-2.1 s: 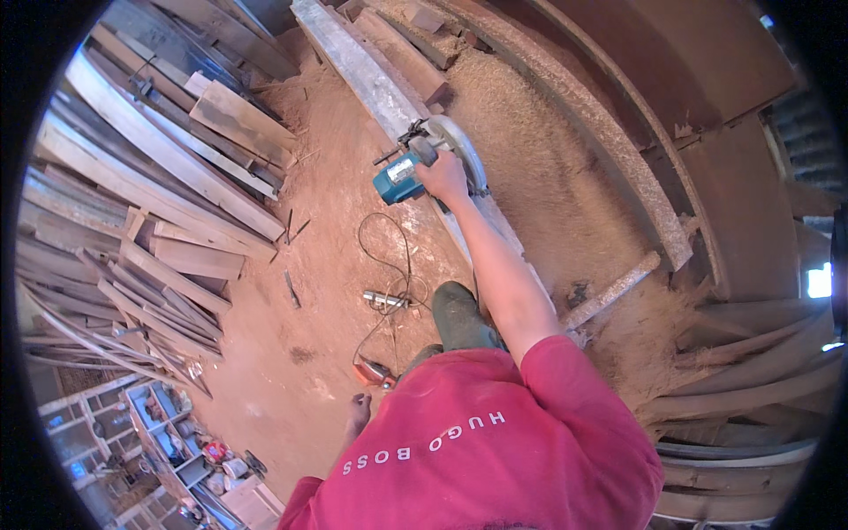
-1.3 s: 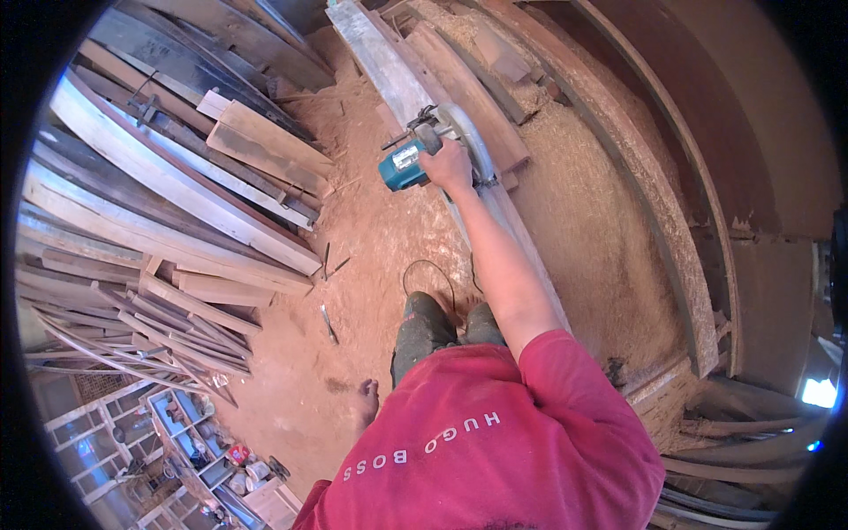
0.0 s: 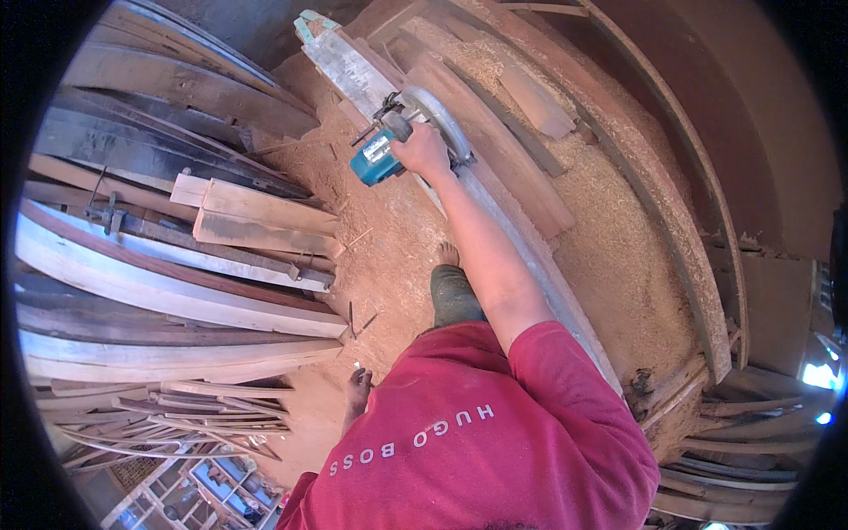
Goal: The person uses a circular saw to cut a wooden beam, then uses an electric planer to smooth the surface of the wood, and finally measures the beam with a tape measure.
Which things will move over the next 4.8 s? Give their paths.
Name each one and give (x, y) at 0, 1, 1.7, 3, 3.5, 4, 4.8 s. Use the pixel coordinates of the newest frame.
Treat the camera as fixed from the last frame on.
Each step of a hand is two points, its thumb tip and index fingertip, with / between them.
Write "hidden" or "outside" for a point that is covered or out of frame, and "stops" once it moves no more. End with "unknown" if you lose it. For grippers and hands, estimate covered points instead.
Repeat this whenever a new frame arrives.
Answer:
teal circular saw: (408, 138) (347, 70) (333, 55) (313, 37) (308, 35) (309, 26) (298, 18)
left hand: (367, 370)/(364, 368) (330, 306)/(328, 307) (314, 268)/(314, 269) (303, 268)/(304, 270) (306, 270)/(306, 272) (296, 260)/(297, 264) (292, 235)/(294, 239)
right hand: (395, 141)/(406, 130) (335, 84)/(349, 81) (320, 67)/(332, 63) (299, 49)/(313, 45) (294, 44)/(307, 41) (291, 37)/(301, 35) (283, 39)/(294, 33)

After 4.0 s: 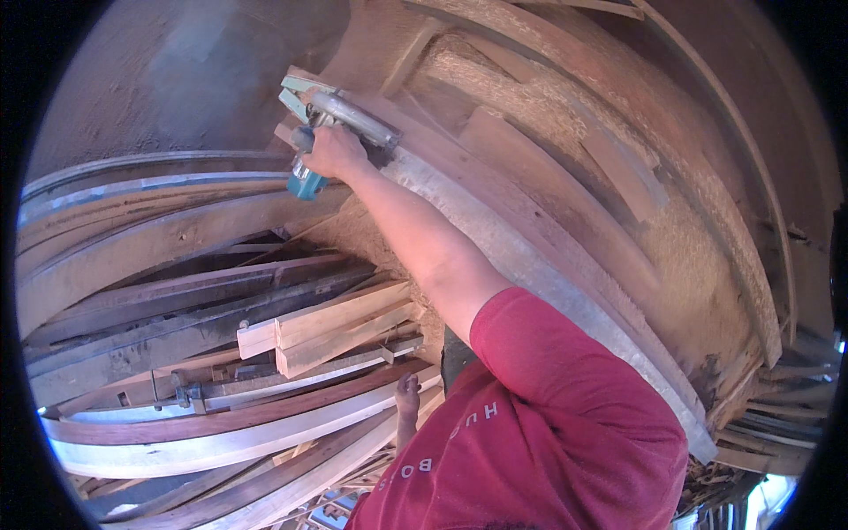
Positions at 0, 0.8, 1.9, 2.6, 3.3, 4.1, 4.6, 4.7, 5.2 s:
teal circular saw: (334, 136) (311, 130) (524, 450) (475, 427) (500, 458) (518, 467) (528, 456) stops
long curved wooden beam: (530, 268) (530, 268) (611, 273) (676, 392) (695, 399) (695, 399) (695, 399) (695, 399) (690, 416)
left hand: (414, 376)/(412, 374) (401, 356)/(400, 353) (578, 212)/(579, 199) (671, 388)/(683, 380) (679, 398)/(696, 387) (698, 403)/(712, 391) (691, 418)/(699, 403) (689, 413)/(704, 399) (671, 434)/(692, 426)
right hand: (311, 156)/(320, 143) (302, 164)/(309, 145) (516, 464)/(522, 469) (474, 428)/(461, 428) (498, 451)/(487, 455) (526, 455)/(528, 457) (536, 439)/(535, 440) (540, 437)/(541, 439) (553, 450)/(553, 448)

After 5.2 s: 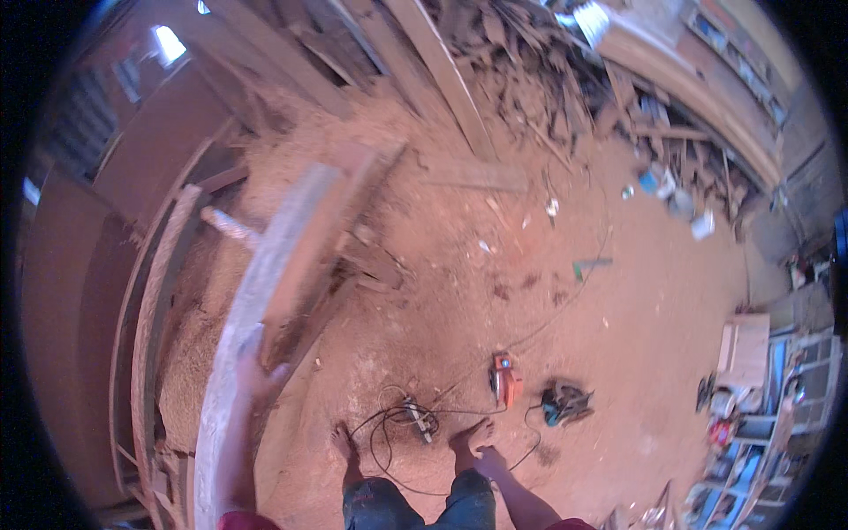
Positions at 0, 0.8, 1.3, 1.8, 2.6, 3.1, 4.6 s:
long curved wooden beam: (236, 364) (237, 408) (231, 388) (218, 459) outside outside (257, 340)
left hand: (287, 368)/(261, 326) (219, 495)/(190, 456) (225, 454)/(193, 429) (217, 477)/(191, 457) outside outside (269, 355)/(249, 308)
right hand: (480, 458)/(483, 453) (386, 458)/(392, 447) (291, 414)/(292, 392) (231, 427)/(203, 406) (218, 478)/(186, 448) (218, 488)/(194, 460) outside

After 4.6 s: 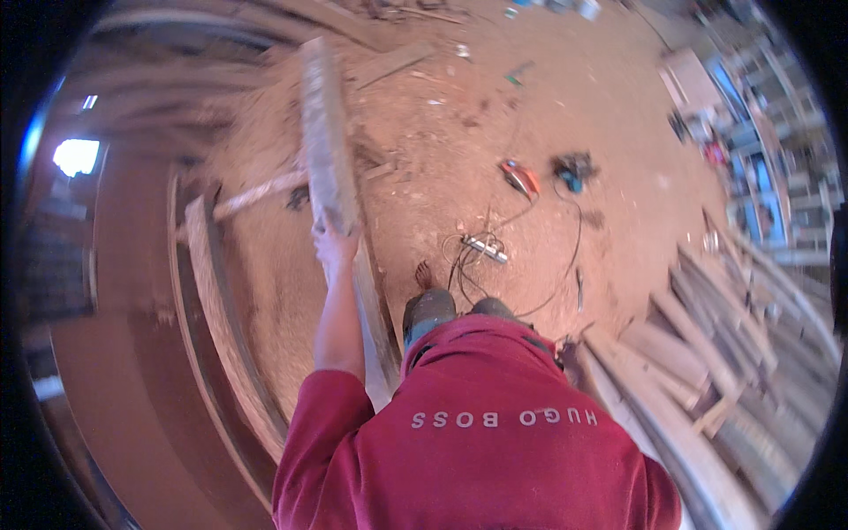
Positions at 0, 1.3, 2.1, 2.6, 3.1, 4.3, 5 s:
long curved wooden beam: (339, 238) (274, 379) (328, 363) (404, 388) stops
orange electric planer: (521, 179) (515, 176) (533, 165) (539, 194) (424, 436) outside (418, 511)
left hand: (359, 228)/(321, 209) (354, 278)/(316, 282) (364, 294)/(319, 293) (545, 370)/(539, 371) (556, 459)/(559, 458) (538, 457)/(542, 451) (526, 446)/(532, 442)
right hand: (558, 351)/(563, 345) (528, 192)/(532, 177) (537, 150)/(535, 155) (533, 175)/(522, 171) (406, 459)/(420, 448) outside (411, 522)/(411, 512)

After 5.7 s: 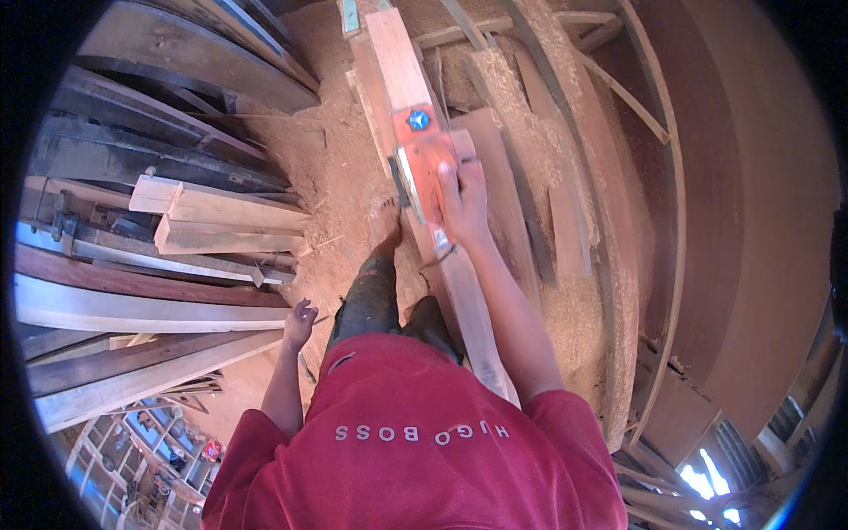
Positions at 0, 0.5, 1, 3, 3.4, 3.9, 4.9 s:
orange electric planer: (429, 166) (389, 62) (481, 335) (481, 336) (420, 146) (378, 16) (489, 336)
left hand: (316, 310)/(309, 303) (301, 285)/(295, 277) (340, 327)/(332, 317) (343, 316)/(335, 305) (310, 284)/(301, 276) (303, 274)/(298, 265) (328, 321)/(321, 308)
right hand: (441, 168)/(437, 171) (401, 29)/(389, 42) (494, 367)/(485, 351) (497, 374)/(490, 375) (436, 141)/(439, 153) outside (504, 358)/(495, 350)

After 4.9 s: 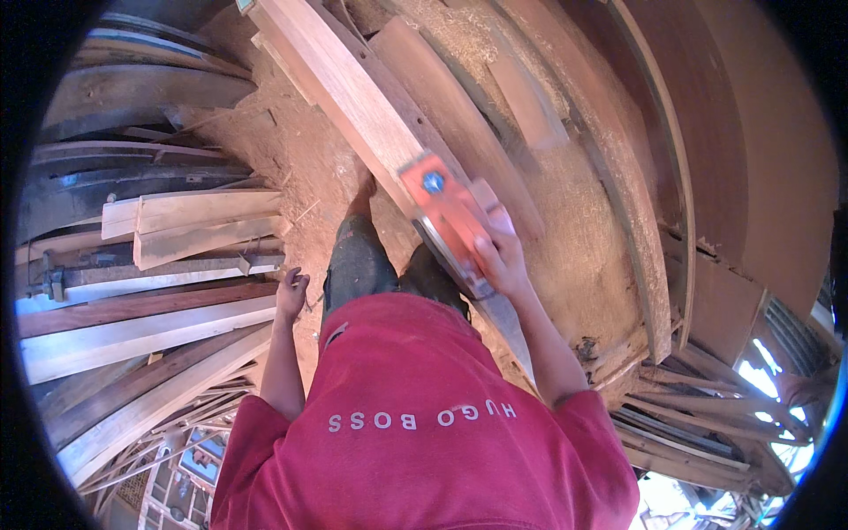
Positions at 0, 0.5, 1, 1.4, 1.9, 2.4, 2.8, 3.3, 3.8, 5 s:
orange electric planer: (454, 220) (363, 93) (523, 333) (482, 268) (358, 93) outside outside (515, 274) (457, 492) (589, 467)
left hand: (306, 277)/(298, 268) (277, 272)/(273, 267) (335, 290)/(326, 279) (314, 287)/(305, 277) (281, 272)/(274, 266) (256, 236)/(253, 233) (255, 234)/(252, 230) (395, 289)/(410, 259) (465, 313)/(466, 307) (520, 422)/(520, 418)
right hand: (477, 238)/(472, 239) (358, 58)/(361, 61) (544, 361)/(536, 358) (502, 296)/(493, 289) (368, 86)/(376, 110) outside outside (541, 310)/(535, 293) (450, 501)/(449, 499) (591, 471)/(583, 470)

